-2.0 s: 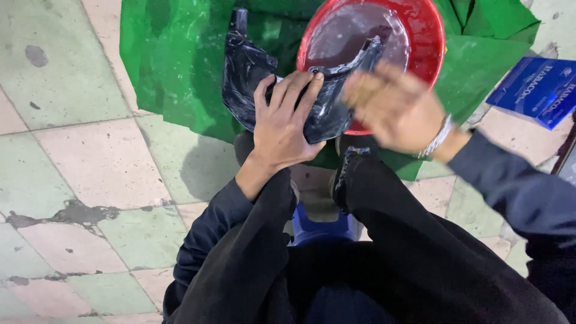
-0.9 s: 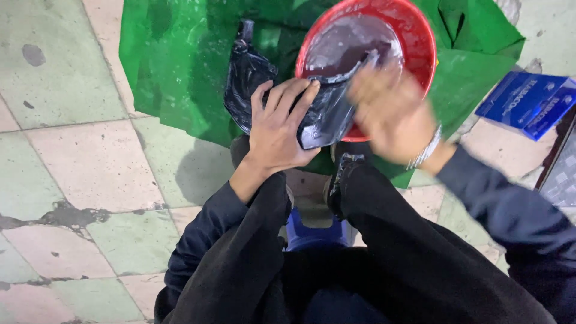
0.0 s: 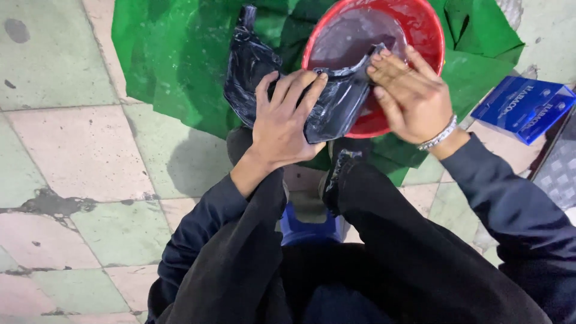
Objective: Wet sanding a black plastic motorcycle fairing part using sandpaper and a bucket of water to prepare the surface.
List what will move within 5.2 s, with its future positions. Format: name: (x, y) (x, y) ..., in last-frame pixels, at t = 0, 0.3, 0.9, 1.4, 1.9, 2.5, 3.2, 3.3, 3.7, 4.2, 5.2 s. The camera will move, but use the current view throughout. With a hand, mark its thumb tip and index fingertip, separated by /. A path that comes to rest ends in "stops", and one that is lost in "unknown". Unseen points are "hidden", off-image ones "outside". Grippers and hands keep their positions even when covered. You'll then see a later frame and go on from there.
black plastic motorcycle fairing: (279, 97) (278, 100) (277, 99) (278, 98) (275, 98) (273, 91) (267, 85) (271, 80) (270, 77) stops
left hand: (330, 131)/(324, 80) (323, 129)/(328, 80) (322, 128)/(328, 79) (320, 130)/(329, 80) (319, 127)/(329, 81) (321, 122)/(328, 79) (305, 137)/(324, 85) (292, 140)/(320, 87) (303, 121)/(321, 83) (316, 124)/(318, 86) (322, 133)/(316, 85)
right hand: (377, 103)/(367, 93) (356, 107)/(352, 95) (354, 124)/(345, 110) (355, 116)/(351, 104) (363, 100)/(359, 87) (364, 89)/(360, 75) (353, 90)/(352, 84) (352, 98)/(349, 90) (346, 117)/(344, 104) (357, 117)/(340, 99) (340, 109)/(323, 89)

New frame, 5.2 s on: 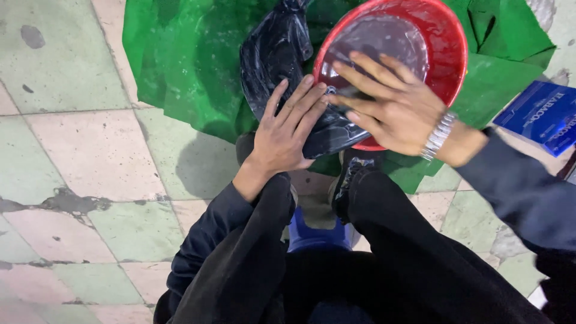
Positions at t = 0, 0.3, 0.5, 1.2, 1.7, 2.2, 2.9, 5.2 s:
black plastic motorcycle fairing: (279, 83) (278, 79) (280, 79) (283, 83) (282, 85) (282, 89) (287, 101) (286, 112)
small gray sandpaper piece: hidden hidden hidden hidden (356, 115) (387, 115) hidden (362, 106)
left hand: (332, 145)/(327, 96) (333, 144)/(327, 97) (333, 149)/(326, 97) (336, 145)/(327, 99) (331, 144)/(328, 101) (328, 143)/(327, 102) (334, 146)/(331, 103) (328, 148)/(339, 91)
right hand: (352, 120)/(334, 99) (353, 117)/(340, 96) (347, 114)/(334, 93) (339, 108)/(326, 90) (365, 126)/(345, 113) (399, 115)/(377, 116) (366, 136)/(361, 115) (366, 122)/(364, 107)

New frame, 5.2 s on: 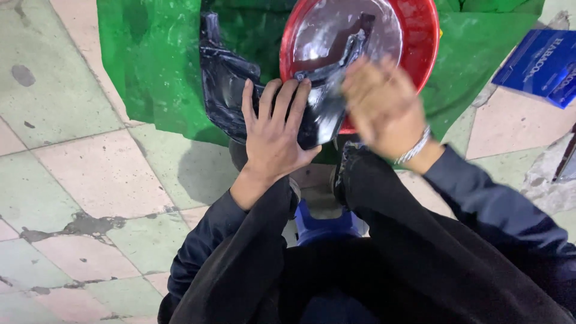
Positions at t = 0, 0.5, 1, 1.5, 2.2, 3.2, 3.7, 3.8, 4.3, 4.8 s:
black plastic motorcycle fairing: (263, 108) (266, 107) (265, 107) (265, 107) (264, 107) (263, 105) (268, 104) (271, 107) (263, 119) (243, 120)
small gray sandpaper piece: (338, 90) (321, 122) (318, 124) (315, 126) (338, 88) (334, 62) (358, 22) (367, 25) (319, 107) (308, 125)
left hand: (314, 138)/(309, 78) (319, 139)/(309, 80) (316, 138)/(311, 80) (316, 141)/(310, 81) (316, 137)/(310, 79) (325, 130)/(306, 79) (326, 133)/(305, 83) (321, 143)/(303, 92) (314, 146)/(306, 105) (318, 140)/(306, 114)
right hand: (345, 105)/(340, 90) (333, 132)/(328, 117) (336, 126)/(329, 112) (331, 142)/(318, 129) (353, 102)/(345, 87) (348, 84)/(333, 69) (370, 41)/(363, 24) (381, 42)/(372, 25) (329, 122)/(322, 108) (322, 134)/(311, 119)

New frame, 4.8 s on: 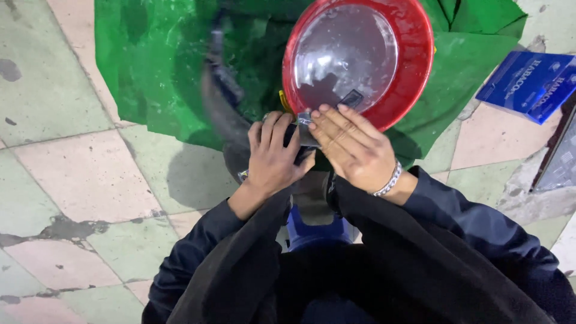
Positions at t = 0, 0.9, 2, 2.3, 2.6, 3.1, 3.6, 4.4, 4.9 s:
black plastic motorcycle fairing: (241, 126) (223, 128) (221, 130) (221, 131) (223, 132) (223, 131) (222, 129) (223, 129) (225, 126)
small gray sandpaper piece: (308, 131) (324, 126) (333, 117) (341, 105) (349, 94) (343, 107) (345, 107) (347, 105) (343, 112)
left hand: (315, 147)/(304, 121) (308, 148)/(319, 117) (307, 147)/(320, 117) (306, 149)/(321, 120) stops
right hand: (321, 140)/(311, 126) (343, 134)/(338, 123) (349, 131)/(341, 117) (349, 128)/(343, 118) (350, 125)/(345, 117) (352, 131)/(347, 124) (354, 128)/(348, 119) (351, 126)/(345, 120) (349, 133)/(344, 124)

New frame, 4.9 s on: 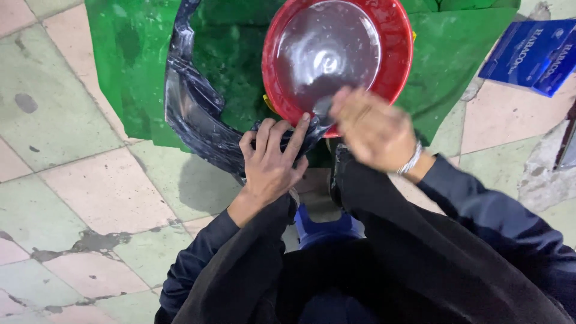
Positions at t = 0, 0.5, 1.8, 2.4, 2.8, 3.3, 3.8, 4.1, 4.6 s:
black plastic motorcycle fairing: (212, 133) (212, 135) (243, 84) (260, 69) (266, 62) (297, 59) (301, 58) (302, 66) (304, 70)
small gray sandpaper piece: (324, 108) (323, 110) (400, 56) (360, 50) (331, 46) (368, 68) (362, 73) (362, 68) (408, 45)
left hand: (299, 148)/(306, 119) (299, 147)/(306, 119) (298, 155)/(327, 155) (304, 146)/(332, 145) (301, 170)/(329, 169) (308, 158)/(316, 155) (313, 163)/(312, 159) (316, 170)/(316, 165) (298, 165)/(316, 170)
right hand: (332, 128)/(326, 120) (336, 129)/(331, 121) (407, 60)/(408, 78) (305, 99)/(299, 84) (344, 50)/(340, 39) (368, 83)/(358, 76) (374, 89)/(362, 74) (358, 89)/(354, 70) (401, 57)/(395, 49)

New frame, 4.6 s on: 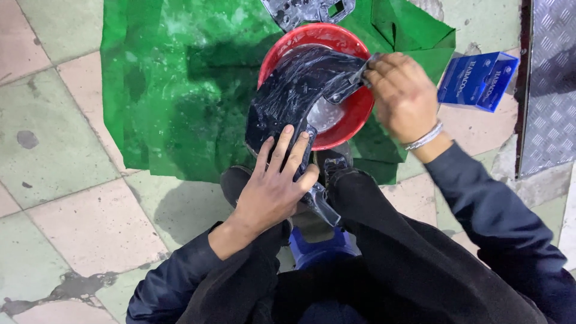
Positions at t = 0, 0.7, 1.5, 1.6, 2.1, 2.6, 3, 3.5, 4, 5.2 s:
black plastic motorcycle fairing: (292, 90) (283, 63) (426, 45) (424, 51) (382, 85) (386, 82) (395, 82) (395, 71) stops
small gray sandpaper piece: (369, 68) (435, 93) (399, 135) (399, 135) hidden hidden hidden hidden hidden hidden
left hand: (292, 169)/(309, 170) (286, 169)/(303, 165) (295, 87)/(364, 95) (293, 84)/(320, 74) (295, 65)/(299, 73) (371, 65)/(352, 27) (364, 72)/(352, 38) (352, 67)/(359, 64) (384, 150)/(397, 127) (336, 124)/(336, 95)
right hand: (365, 78)/(360, 73) (433, 77)/(445, 77) (483, 95)/(497, 77) (465, 117)/(495, 94) (399, 138)/(414, 130) (419, 117)/(420, 125) (430, 121)/(428, 129) (440, 115)/(432, 124) (468, 101)/(444, 102) (433, 118)/(437, 126)

